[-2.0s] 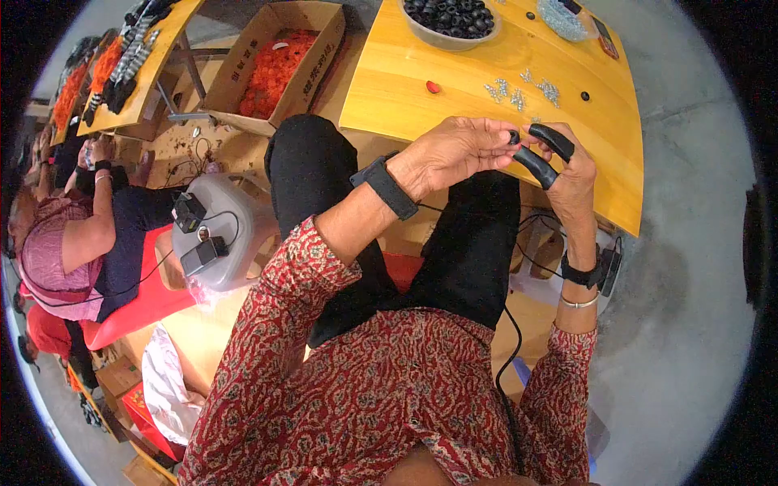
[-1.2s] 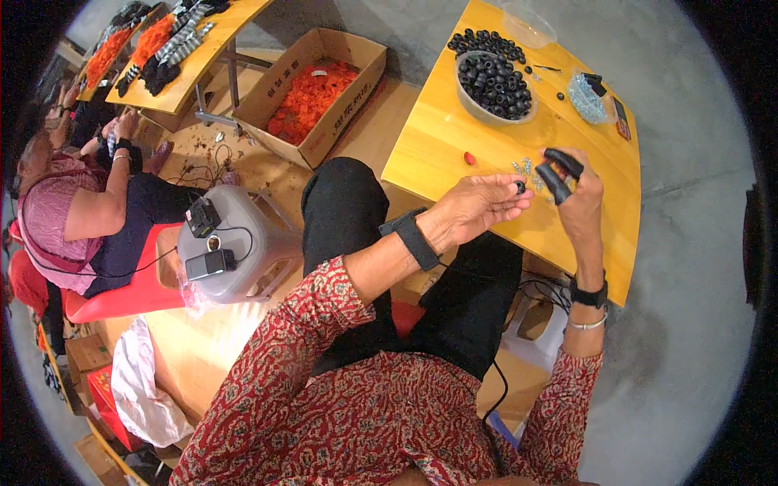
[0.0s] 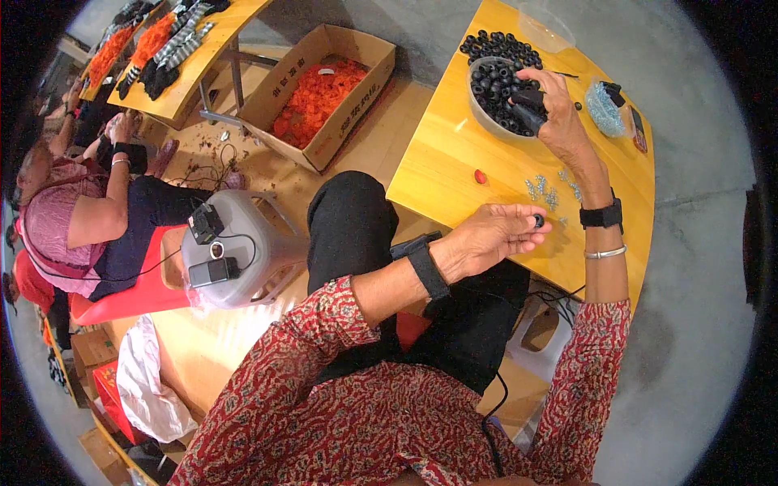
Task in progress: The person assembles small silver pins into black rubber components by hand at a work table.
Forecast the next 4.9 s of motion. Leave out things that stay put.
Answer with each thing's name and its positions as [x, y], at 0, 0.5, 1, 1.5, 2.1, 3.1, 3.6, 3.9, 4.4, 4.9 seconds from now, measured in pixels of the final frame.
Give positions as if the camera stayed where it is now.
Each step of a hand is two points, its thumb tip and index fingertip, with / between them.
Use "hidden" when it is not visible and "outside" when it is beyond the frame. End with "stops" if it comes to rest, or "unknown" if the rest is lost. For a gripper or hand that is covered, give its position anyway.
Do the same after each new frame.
right hand: [538, 109]/[527, 86] [539, 113]/[523, 95] [540, 115]/[529, 101] [526, 105]/[519, 95] [536, 105]/[531, 88] [554, 228]/[553, 211] [548, 231]/[561, 212] [547, 235]/[562, 217] [551, 237]/[561, 225] [552, 230]/[561, 220]

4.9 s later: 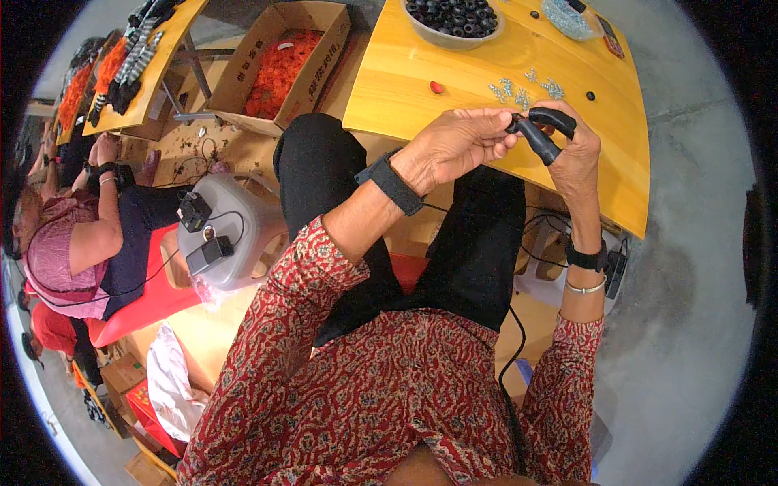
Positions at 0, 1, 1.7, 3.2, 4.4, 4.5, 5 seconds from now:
black rubber cap: [512, 125] [511, 116] [513, 119] [515, 120] [520, 134] [520, 135] [522, 144]
left hand: [504, 115]/[518, 120] [500, 111]/[513, 109] [501, 115]/[513, 111] [505, 121]/[515, 114] [511, 131]/[518, 127] [511, 132]/[519, 129] [518, 143]/[512, 127]
right hand: [526, 128]/[533, 116] [525, 136]/[533, 127] [524, 136]/[533, 127] [523, 140]/[532, 131] [519, 146]/[533, 118] [518, 148]/[531, 119] [520, 154]/[517, 135]

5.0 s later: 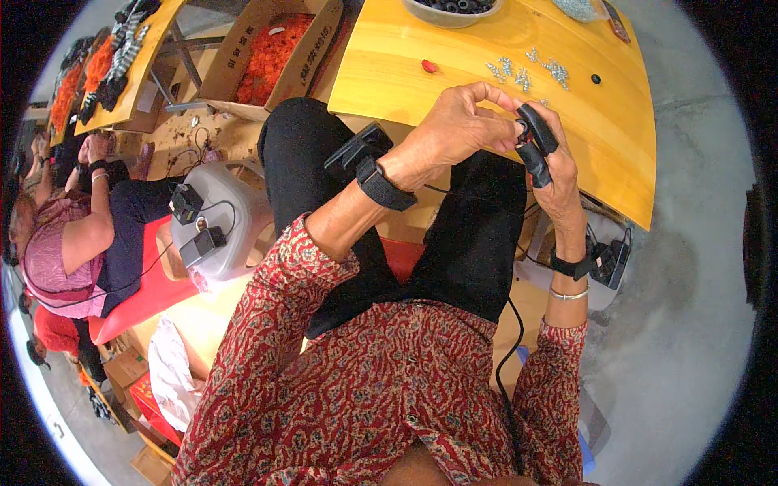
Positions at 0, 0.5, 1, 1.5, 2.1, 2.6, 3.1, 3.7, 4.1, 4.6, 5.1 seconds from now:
black rubber cap: [524, 129] [525, 134] [545, 140] [552, 154] [554, 165] [583, 199] hidden hidden hidden hidden hidden
black rubber cap: [596, 79] [596, 79] [596, 79] [596, 79] [596, 79] [596, 79] [596, 79] [596, 79] [596, 79] [576, 94] [543, 119]
left hand: [520, 127]/[513, 110] [520, 130]/[520, 109] [539, 155]/[544, 120] [541, 185]/[560, 131] [546, 195]/[569, 140] [543, 189]/[563, 132] [515, 128]/[528, 111] [513, 125]/[529, 115] [498, 108]/[512, 101] [501, 114]/[514, 109] [514, 110]/[530, 112]
right hand: [522, 140]/[519, 119] [520, 145]/[522, 122] [529, 151]/[542, 127] [534, 161]/[554, 141] [538, 176]/[554, 153] [568, 200]/[585, 183] [677, 223]/[685, 217] [635, 152]/[641, 146] [591, 98]/[596, 88] [591, 91]/[596, 84] [545, 131]/[556, 113]

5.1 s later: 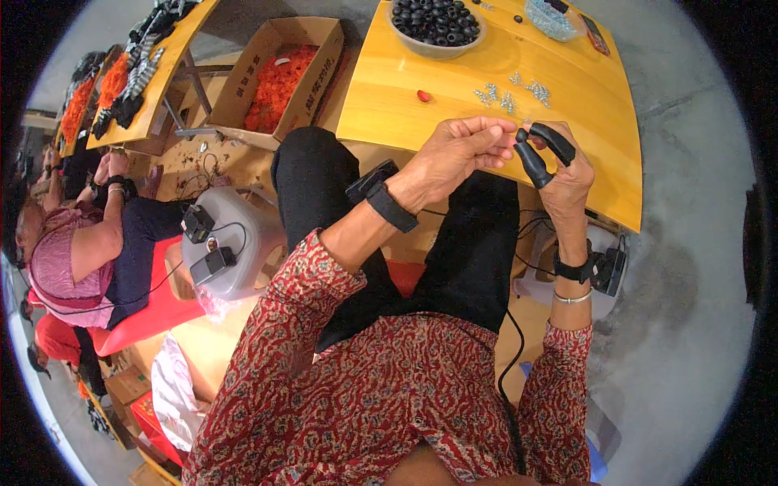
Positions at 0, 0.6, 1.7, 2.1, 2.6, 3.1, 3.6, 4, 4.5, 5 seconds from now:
black rubber cap: [521, 135] [503, 137] hidden hidden hidden hidden hidden [480, 141] [504, 135] [504, 125]
left hand: [496, 130]/[511, 130] [493, 130]/[509, 128] [501, 138]/[514, 150] [527, 174]/[529, 188] [534, 166]/[540, 178] [498, 150]/[504, 142] [493, 151]/[503, 144] [494, 139]/[504, 142] [497, 136]/[516, 123] [486, 121]/[506, 112]
right hand: [525, 145]/[533, 129] [510, 158]/[515, 138] [528, 147]/[536, 123] [504, 157]/[541, 129] [522, 136]/[543, 115] [537, 109]/[525, 98] [541, 115]/[528, 101] [529, 111]/[530, 101] [535, 106]/[537, 93] [542, 153]/[553, 123]

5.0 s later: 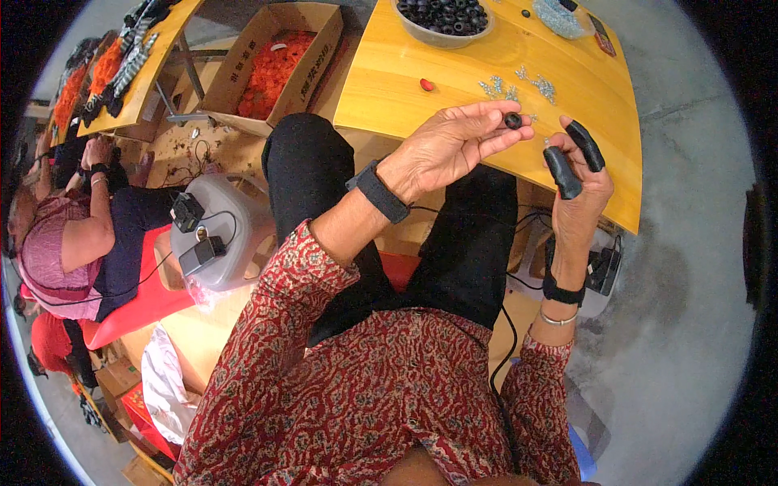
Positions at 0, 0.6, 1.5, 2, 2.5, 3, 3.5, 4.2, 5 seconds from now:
black rubber cap: [513, 120] [516, 129] [525, 156] [516, 143] [507, 133] [498, 119] stops
small silver pin: [546, 142] [523, 145] [525, 157] [516, 143] hidden hidden hidden hidden hidden
left hand: [495, 114]/[516, 107] [499, 125]/[515, 114] [514, 153]/[528, 145] [503, 135]/[520, 135] [496, 131]/[508, 124] [486, 117]/[500, 110] stops
right hand: [551, 152]/[564, 122] [523, 155]/[545, 124] [527, 160]/[545, 134] [545, 154]/[547, 135] [544, 73]/[545, 60] [520, 45]/[520, 33] [500, 26]/[500, 16] [476, 9]/[471, 6] [498, 21]/[502, 19]

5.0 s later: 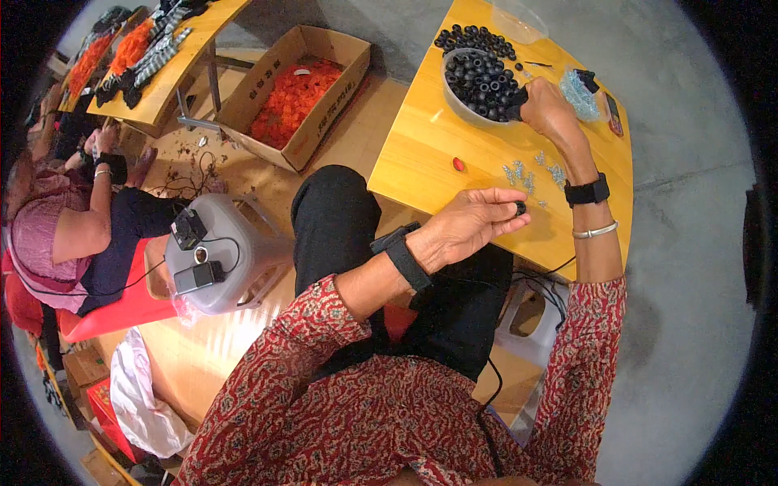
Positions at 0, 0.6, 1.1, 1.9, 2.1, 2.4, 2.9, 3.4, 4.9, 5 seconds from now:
black rubber cap: [520, 208] [523, 207] [519, 202] [509, 174] [513, 182] [513, 187] [520, 210] stops
small black ring: hidden hidden hidden [524, 151] [517, 168] [516, 180] [523, 200] [543, 213] [525, 222] [525, 222]
left hand: [512, 205]/[524, 198] [515, 203]/[525, 198] [512, 199]/[523, 194] [500, 165]/[515, 165] [504, 168]/[517, 173] [507, 173]/[521, 176] [515, 191]/[528, 202] [514, 199]/[529, 202] [513, 214]/[523, 200] [514, 214]/[524, 200]
right hand: [530, 103]/[534, 100] [526, 99]/[526, 96] [518, 101]/[519, 90] [561, 141]/[533, 122] [526, 175]/[530, 131] [526, 189]/[528, 162] [535, 204]/[531, 192] [547, 223]/[552, 213] [526, 233]/[535, 225] [527, 232]/[535, 224]

